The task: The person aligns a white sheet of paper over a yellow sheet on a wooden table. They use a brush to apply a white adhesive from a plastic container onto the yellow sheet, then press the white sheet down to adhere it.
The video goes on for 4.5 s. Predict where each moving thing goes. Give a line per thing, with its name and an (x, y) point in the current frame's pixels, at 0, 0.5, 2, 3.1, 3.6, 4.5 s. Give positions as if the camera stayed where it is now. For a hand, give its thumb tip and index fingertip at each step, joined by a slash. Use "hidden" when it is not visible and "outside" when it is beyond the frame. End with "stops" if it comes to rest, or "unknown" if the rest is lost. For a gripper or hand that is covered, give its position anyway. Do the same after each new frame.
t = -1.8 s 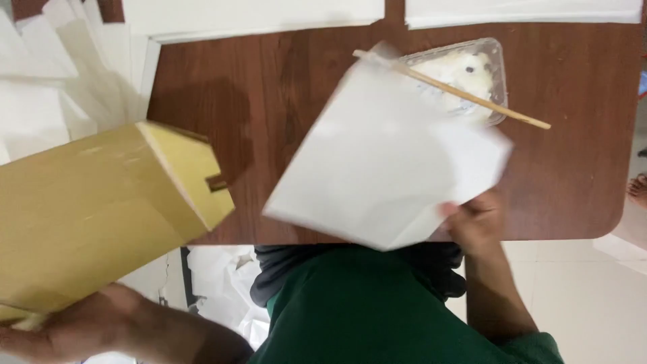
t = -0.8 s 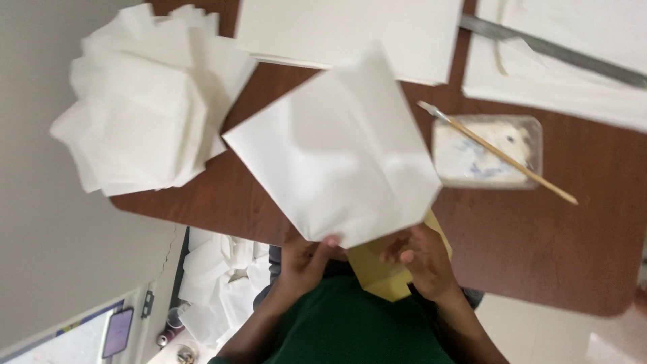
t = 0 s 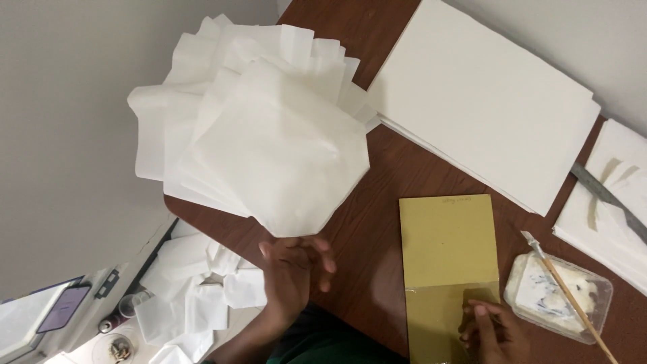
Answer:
yellow cardboard template: (451, 283) (435, 283) (420, 276) stops
left hand: (260, 246)/(329, 254) (415, 236)/(412, 240) (456, 145)/(462, 145) (454, 132)/(464, 135) (444, 115)/(421, 72) (452, 115)/(452, 77)
right hand: (479, 308)/(472, 303) (497, 318)/(496, 299) (472, 318)/(515, 295) (468, 312)/(513, 291) (464, 312)/(508, 291) (464, 314)/(508, 295)

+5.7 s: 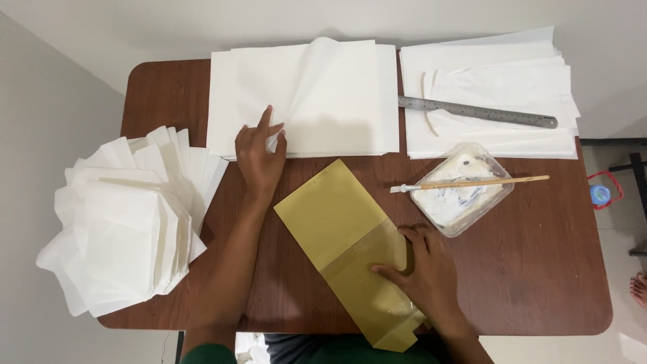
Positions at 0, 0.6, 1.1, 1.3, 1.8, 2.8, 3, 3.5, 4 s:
yellow cardboard template: (354, 249) (354, 249) (373, 263) (370, 269) (333, 226) stops
white paper sheet: (298, 99) (281, 131) (237, 304) (257, 344) outside (354, 312) (349, 281) (337, 250) (312, 255)
clear plastic glue container: (462, 189) (462, 189) (462, 189) (462, 189) (462, 189) (462, 189) (462, 189) (471, 184) (508, 194)
left hand: (278, 130)/(269, 110) (229, 196)/(219, 197) outside outside outside (303, 325)/(299, 294) (307, 308)/(298, 278) (308, 270)/(305, 245) (300, 280)/(298, 257)
right hand: (374, 267)/(401, 230) (386, 276)/(400, 241) (307, 326)/(312, 295) (311, 344)/(312, 330) outside/(429, 353) (400, 235)/(417, 221) (460, 225)/(505, 197) (458, 231)/(482, 223) (442, 277)/(461, 265)

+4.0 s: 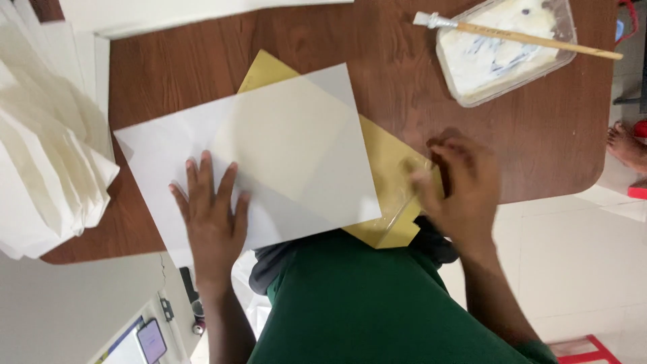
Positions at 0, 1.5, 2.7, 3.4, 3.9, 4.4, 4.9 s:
yellow cardboard template: (389, 172) (248, 147) (311, 77) (308, 76) stops
white paper sheet: (251, 162) (350, 97) (271, 148) stops
left hand: (245, 192)/(236, 165) (249, 185)/(255, 163) (262, 148)/(214, 109) stops
right hand: (410, 166)/(434, 148) (346, 186)/(348, 182) (336, 194)/(341, 152) (346, 182)/(333, 153) (346, 183)/(334, 156) stops

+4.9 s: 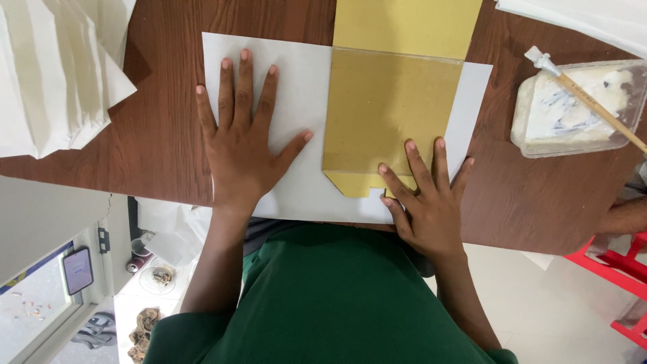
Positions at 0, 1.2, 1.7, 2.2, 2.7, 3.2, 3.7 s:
yellow cardboard template: (396, 71) (398, 71) (405, 21) stops
white paper sheet: (318, 126) (318, 126) (318, 126) (313, 135) (384, 130) (390, 139) (393, 142)
left hand: (312, 127)/(272, 65) (296, 122)/(263, 64) (201, 217)/(226, 223) (313, 251)/(299, 257) (421, 226)/(411, 222) (395, 181)/(418, 106) (387, 187)/(415, 111)
right hand: (387, 195)/(381, 165) (392, 195)/(385, 171) (400, 200)/(403, 173) (401, 202)/(416, 174) (403, 202)/(419, 166) (414, 206)/(426, 169) (419, 194)/(437, 174)

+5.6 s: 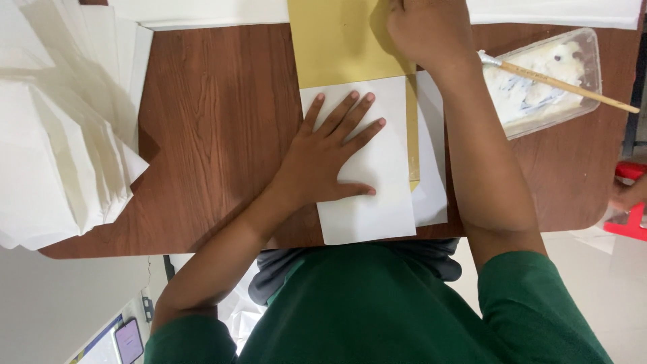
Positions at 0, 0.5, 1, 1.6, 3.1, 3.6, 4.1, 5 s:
white paper sheet: (372, 160) (372, 160) (372, 160) (372, 160) (372, 164) (369, 166) (364, 171) (365, 161)
left hand: (379, 191)/(384, 120) (340, 132)/(371, 111) (376, 139)/(375, 110) (390, 128)/(389, 96) (398, 133)/(388, 77) (396, 133)/(390, 77) (390, 125)/(396, 82) (374, 130)/(378, 100)

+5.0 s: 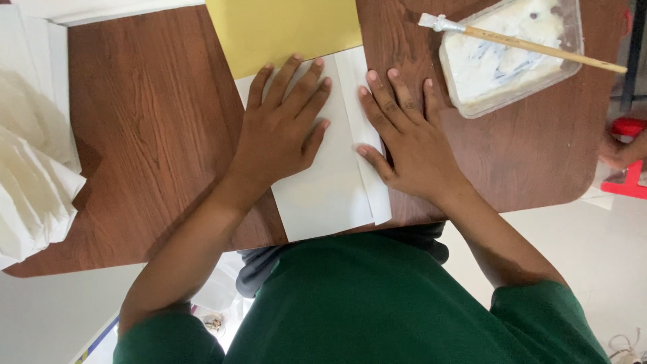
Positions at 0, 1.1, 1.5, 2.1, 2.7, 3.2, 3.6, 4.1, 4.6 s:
white paper sheet: (321, 162) (321, 162) (321, 162) (321, 162) (321, 162) (327, 150) (344, 150) (330, 150) (330, 150)
wooden-handled brush: (522, 44) (522, 44) (522, 44) (522, 44) (522, 44) (522, 44) (522, 44) (530, 35) (493, 124)
left hand: (327, 117)/(328, 82) (324, 101)/(346, 77) (321, 108)/(332, 84) (340, 150)/(335, 89) (347, 159)/(345, 95) (348, 166)/(337, 93) (350, 154)/(375, 104) (332, 155)/(363, 114) (341, 149)/(359, 87)
right hand: (357, 147)/(361, 89) (383, 249)/(366, 217) (372, 162)/(354, 127) (364, 140)/(344, 107) (361, 210)/(357, 155) (361, 239)/(348, 195) (396, 180)/(395, 155) (500, 30)/(510, 22) (503, 90)/(518, 59)

